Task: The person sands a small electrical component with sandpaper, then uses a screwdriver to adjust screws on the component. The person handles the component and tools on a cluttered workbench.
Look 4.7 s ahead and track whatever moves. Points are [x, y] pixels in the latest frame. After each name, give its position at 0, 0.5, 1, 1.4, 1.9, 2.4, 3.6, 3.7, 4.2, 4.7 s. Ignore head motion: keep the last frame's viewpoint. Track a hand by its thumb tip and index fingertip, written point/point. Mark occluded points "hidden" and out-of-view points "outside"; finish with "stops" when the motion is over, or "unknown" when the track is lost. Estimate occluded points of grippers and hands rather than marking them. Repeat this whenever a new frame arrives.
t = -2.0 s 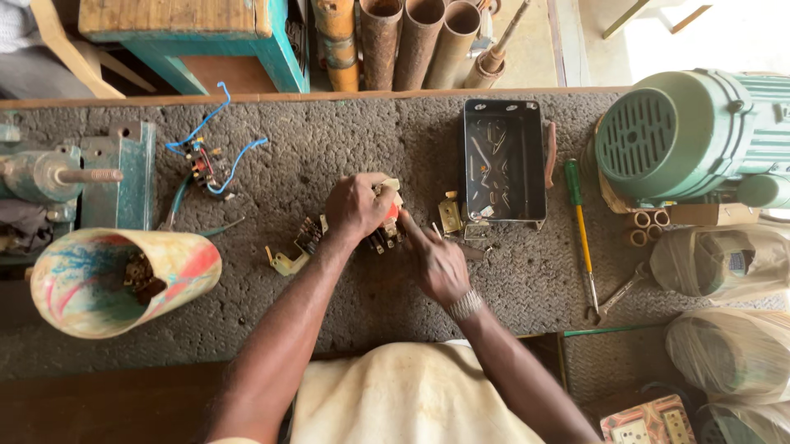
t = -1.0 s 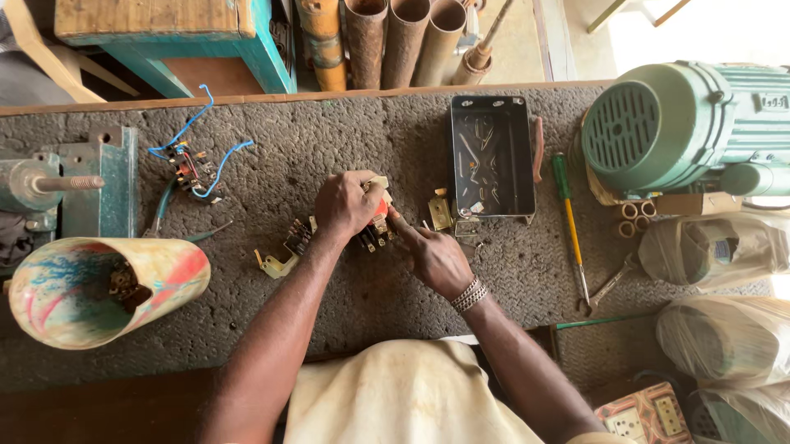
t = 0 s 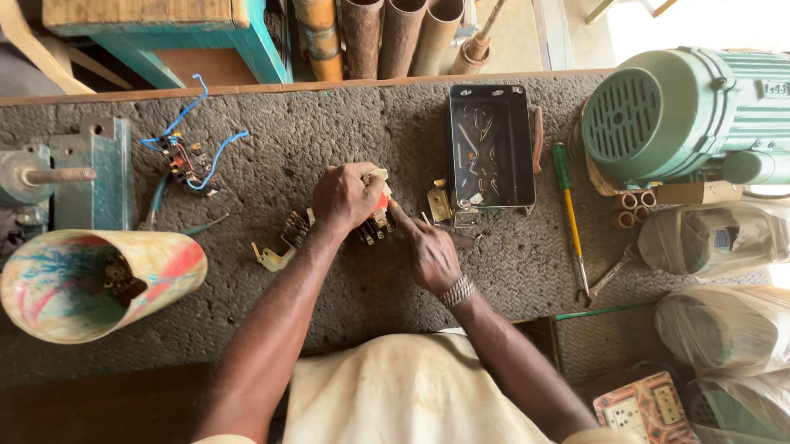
small piece of brown sandpaper: [394, 210] [396, 206] [398, 223] [392, 207] [411, 248] [399, 217] [397, 220] [398, 219] [396, 216] [415, 249]
right hand: [404, 239]/[394, 200] [404, 240]/[398, 198] [405, 246]/[396, 201] [409, 248]/[395, 205] [431, 270]/[413, 233] [414, 247]/[398, 201] [412, 244]/[400, 209] [411, 241]/[397, 209] [410, 243]/[402, 219] [430, 271]/[410, 238]

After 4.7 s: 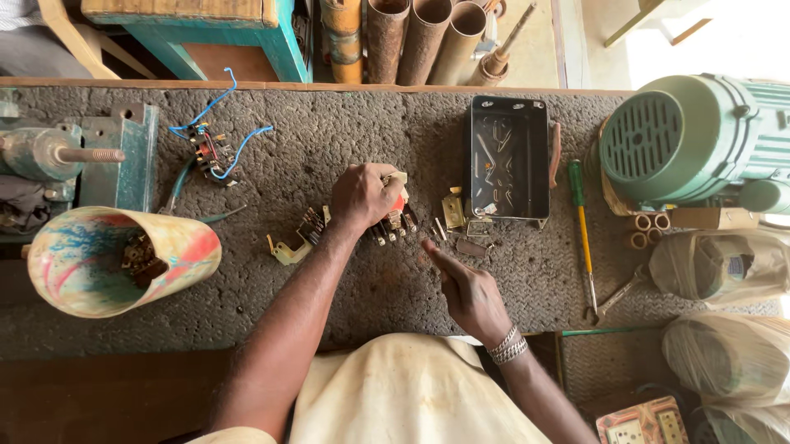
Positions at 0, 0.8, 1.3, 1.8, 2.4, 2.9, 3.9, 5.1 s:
small piece of brown sandpaper: [427, 249] [408, 233] [405, 228] [403, 226] [403, 222] [405, 225] [405, 221] [411, 227]
right hand: [440, 271]/[423, 238] [421, 265]/[417, 227] [410, 239]/[411, 224] [403, 244]/[402, 221] [396, 237]/[395, 218] [401, 239]/[402, 214] [403, 241]/[403, 230] [431, 254]/[423, 226]

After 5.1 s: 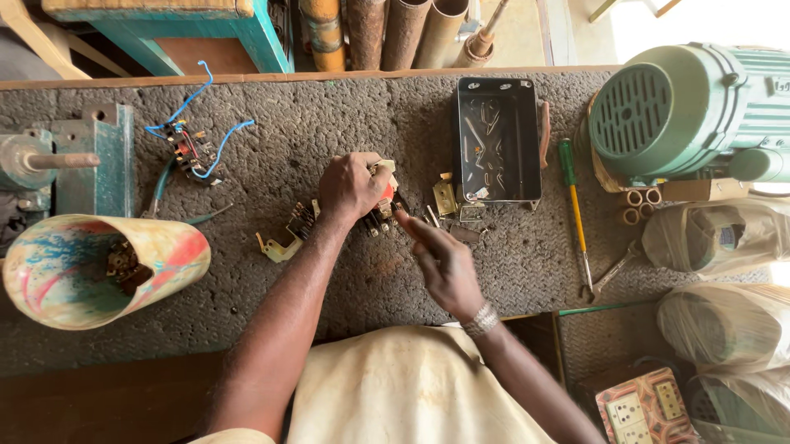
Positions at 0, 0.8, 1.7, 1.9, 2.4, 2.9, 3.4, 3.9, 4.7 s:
left hand: [385, 162]/[378, 173] [386, 163]/[377, 168] [386, 161]/[380, 175] [387, 161]/[379, 169] [389, 160]/[383, 162] [388, 166]/[384, 168] [390, 164]/[385, 169] [385, 171]/[379, 177] [397, 181]/[390, 182]
right hand: [423, 243]/[413, 215] [412, 243]/[412, 234] [399, 227]/[401, 224] [397, 225]/[396, 222] [399, 224]/[396, 219] [400, 229]/[398, 224] [400, 228]/[399, 224] [403, 238]/[403, 231] [410, 236]/[408, 228]

